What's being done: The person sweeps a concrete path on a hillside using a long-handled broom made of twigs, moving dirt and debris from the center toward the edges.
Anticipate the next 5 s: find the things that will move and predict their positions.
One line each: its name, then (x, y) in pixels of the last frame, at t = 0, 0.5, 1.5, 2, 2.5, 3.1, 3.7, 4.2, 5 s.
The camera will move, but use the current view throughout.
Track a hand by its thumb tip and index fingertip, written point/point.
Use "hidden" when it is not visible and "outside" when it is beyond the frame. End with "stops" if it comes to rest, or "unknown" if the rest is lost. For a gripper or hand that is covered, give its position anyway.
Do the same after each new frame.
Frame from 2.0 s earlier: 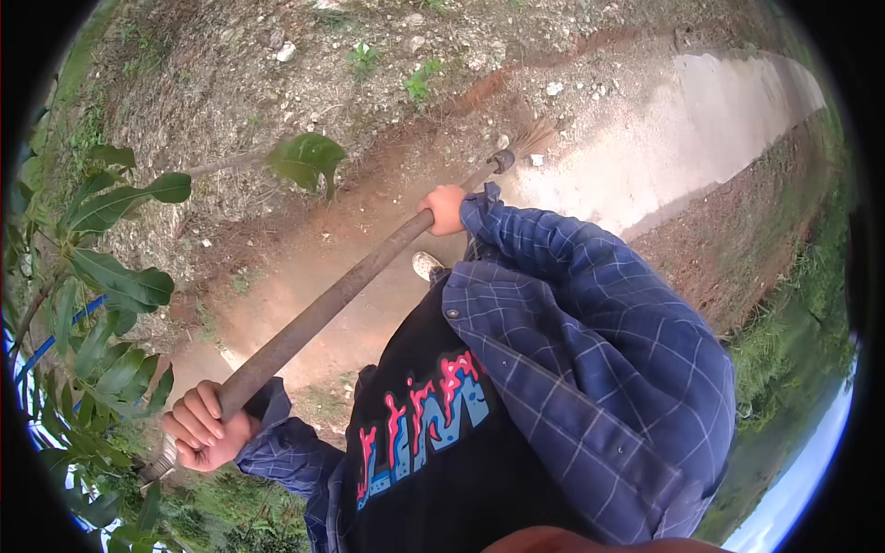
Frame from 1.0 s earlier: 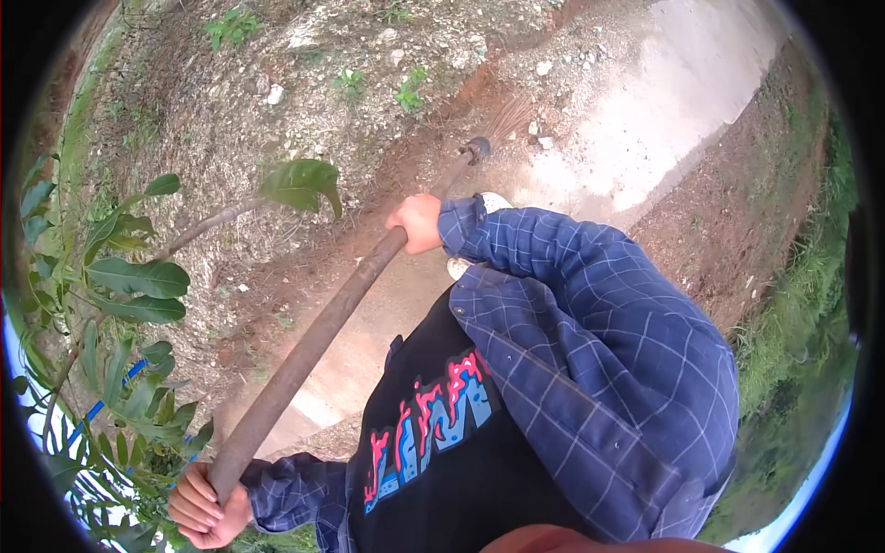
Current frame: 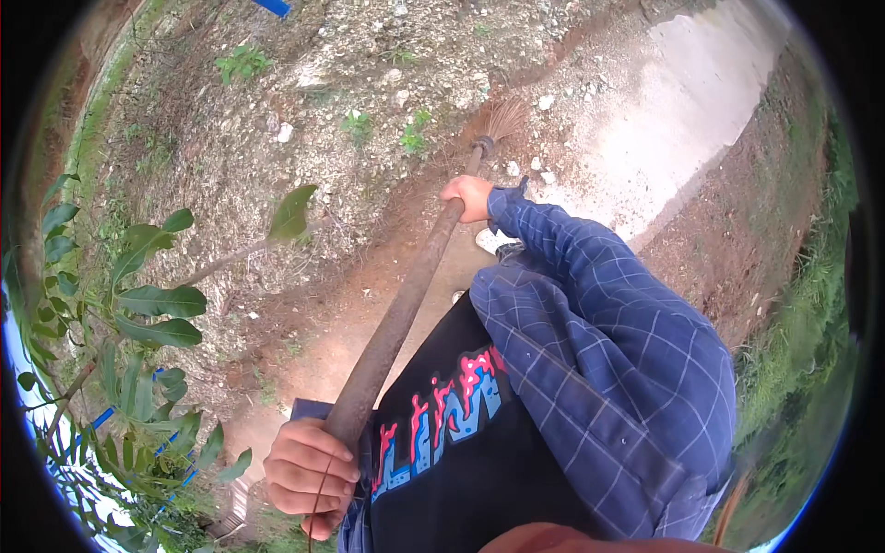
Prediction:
long-handled twig broom: (426, 263) (395, 255) (409, 308) (380, 346) (398, 323) (388, 304) (369, 327) (373, 333) (376, 300)
left hand: (289, 514)/(307, 494) (200, 446)/(228, 443) (234, 426)/(254, 431) outside (243, 499)/(272, 496) (216, 456)/(237, 457) outside (207, 546)/(228, 552) (203, 470)/(222, 476)
right hand: (454, 216)/(448, 207) (433, 235)/(427, 227) (456, 275)/(455, 272) (405, 321)/(401, 319) (440, 279)/(437, 278) (428, 271)/(426, 267) (396, 306)/(392, 300) (406, 302)/(400, 300) (417, 276)/(414, 272)

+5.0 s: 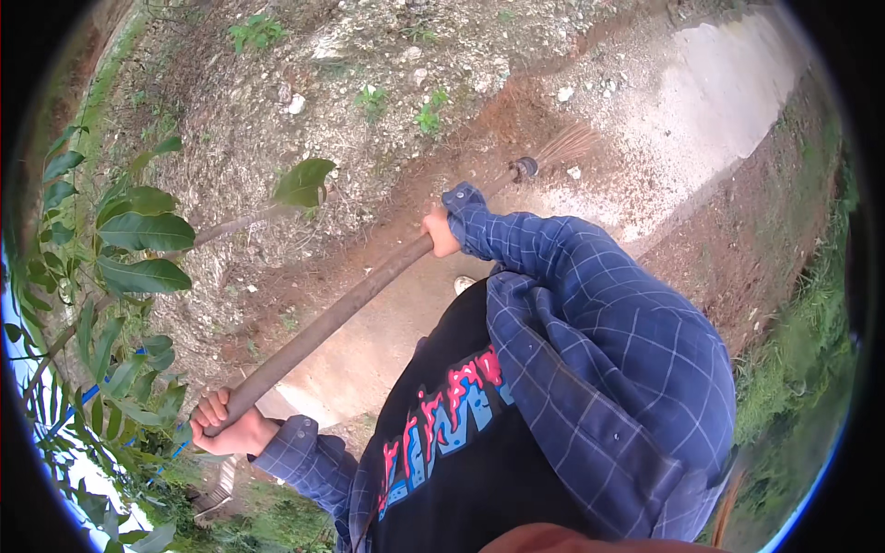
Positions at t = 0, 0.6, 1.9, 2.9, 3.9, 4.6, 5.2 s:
long-handled twig broom: (396, 265) (420, 266) (412, 251) (396, 285) (419, 232) (534, 133) (547, 153)
left hand: (192, 422)/(210, 430) (215, 404)/(234, 411) (170, 463)/(191, 467) (194, 467)/(214, 470) (164, 440)/(189, 440) (222, 259)/(260, 276) (221, 142)/(245, 170)
right hand: (438, 247)/(435, 243) (464, 247)/(463, 243) (443, 246)/(438, 241) (440, 256)/(439, 253) (447, 221)/(446, 216) (545, 132)/(544, 123) (562, 166)/(563, 163)

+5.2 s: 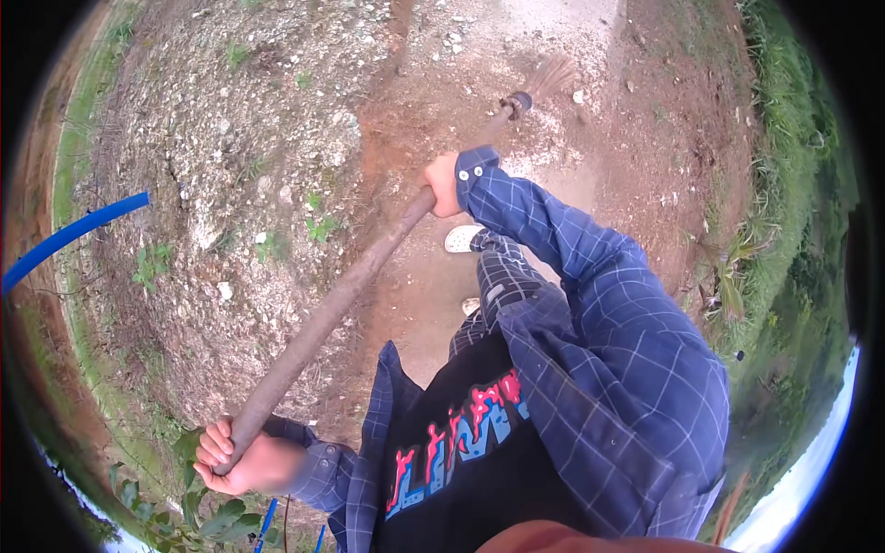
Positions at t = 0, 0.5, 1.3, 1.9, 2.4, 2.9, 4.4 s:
long-handled twig broom: (390, 242) (452, 229) (411, 319) (369, 363) (412, 398) (400, 406) (371, 385)
left hand: (195, 457)/(218, 460) (243, 307)/(259, 318) (192, 465)/(216, 469) (283, 510)/(297, 507) (382, 540)/(389, 536) outside (343, 525)/(358, 524)
right hand: (435, 201)/(434, 196) (505, 216)/(503, 210) (455, 284)/(453, 274) (402, 316)/(400, 307) (426, 362)/(422, 359) (417, 373)/(413, 367) (397, 316)/(395, 311)

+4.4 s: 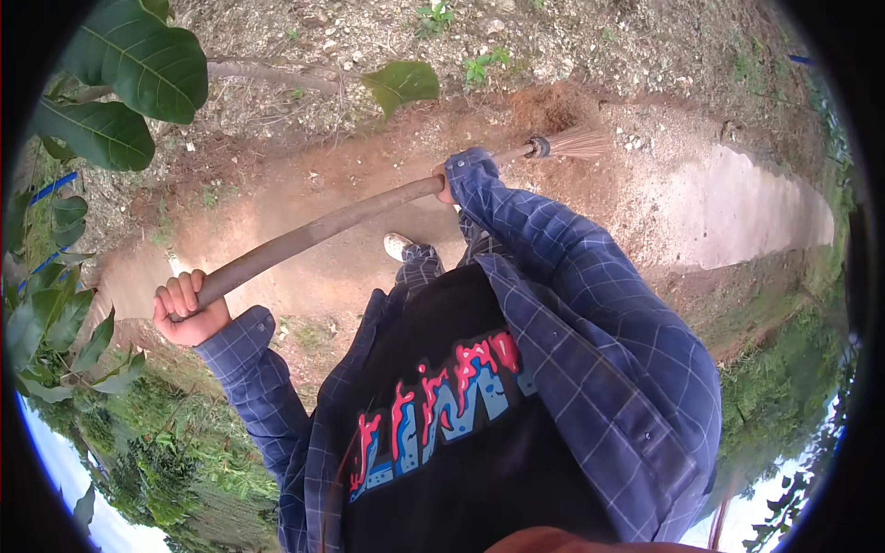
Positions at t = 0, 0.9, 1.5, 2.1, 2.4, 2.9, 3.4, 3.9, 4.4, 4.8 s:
long-handled twig broom: (387, 200) (407, 227) (395, 234) (377, 249) (387, 240) (418, 234) (362, 264) (400, 254) (375, 258) (336, 282)
left hand: (153, 299)/(171, 314) (190, 350)/(210, 365) (162, 363)/(181, 372) (161, 384)/(180, 398) (133, 328)/(148, 340) (205, 267)/(217, 282) (105, 418)/(124, 436) (157, 323)/(171, 339) (162, 363)/(179, 374) (193, 396)/(207, 400)
right hand: (445, 187)/(445, 181) (457, 202)/(456, 189) (431, 217)/(422, 205) (418, 237)/(418, 231) (420, 244)/(422, 239) (470, 234)/(471, 229) (388, 257)/(391, 249) (440, 252)/(445, 247) (406, 252)/(409, 248) (356, 263)/(361, 258)

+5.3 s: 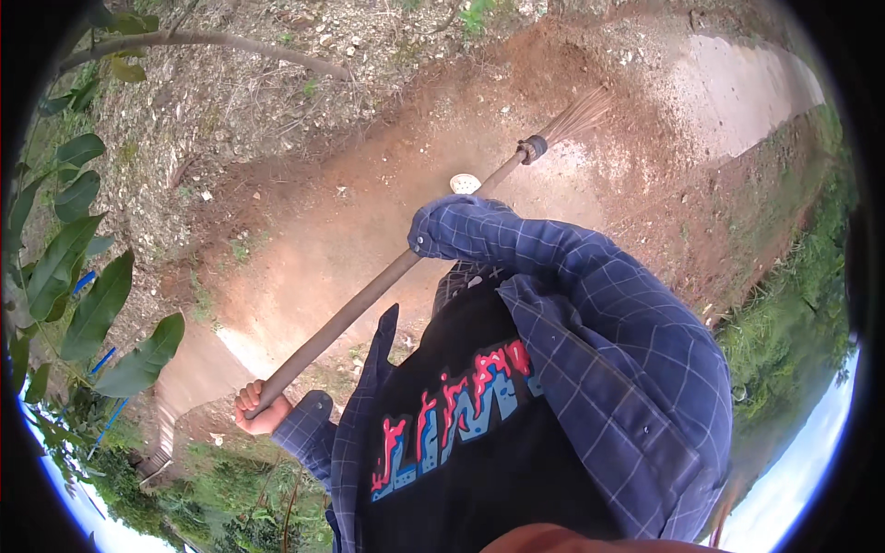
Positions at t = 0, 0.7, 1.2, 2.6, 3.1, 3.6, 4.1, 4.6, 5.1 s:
long-handled twig broom: (401, 264) (406, 263) (368, 248) (336, 287) (344, 295) (370, 287) (380, 271) (382, 265) (365, 268)
left hand: (234, 409)/(247, 413) (220, 389)/(235, 395) (228, 410)/(243, 406) (213, 487)/(227, 489) (226, 486)/(239, 488) (225, 457)/(239, 461) (227, 409)/(239, 414) (231, 407)/(247, 409) (234, 466)/(249, 464)
right hand: (420, 253)/(425, 246) (433, 228)/(437, 222) (409, 214)/(413, 208) (357, 270)/(352, 264) (366, 274)/(365, 271) (389, 268)/(389, 261) (412, 244)/(409, 237) (404, 241)/(405, 235) (369, 261)/(368, 256)

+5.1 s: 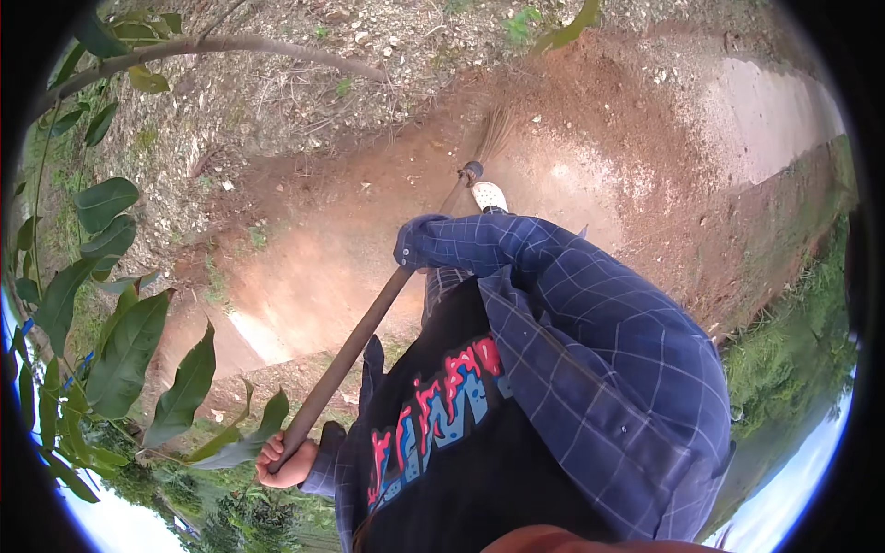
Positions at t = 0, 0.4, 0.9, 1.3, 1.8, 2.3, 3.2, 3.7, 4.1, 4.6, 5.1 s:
long-handled twig broom: (397, 281) (361, 290) (387, 286) (440, 249) (412, 266) (409, 246) (437, 203) (488, 190) (534, 175) (557, 147) (511, 227)
left hand: (254, 464)/(269, 463) (207, 497)/(219, 496) (225, 469)/(239, 472) (249, 350)/(263, 356) (224, 406)/(240, 409) (228, 428)/(244, 430) (206, 368)/(224, 369) (219, 295)/(236, 303) (322, 192)/(339, 203) (184, 472)/(208, 440) (284, 197)/(301, 208)
right hand: (400, 272)/(400, 266) (382, 281)/(381, 273) (397, 265)/(396, 259) (460, 229)/(462, 224) (410, 244)/(409, 242) (431, 226)/(429, 225) (469, 188)/(470, 186) (512, 190)/(513, 186) (546, 172)/(547, 174) (525, 143)/(527, 112) (541, 230)/(549, 232)

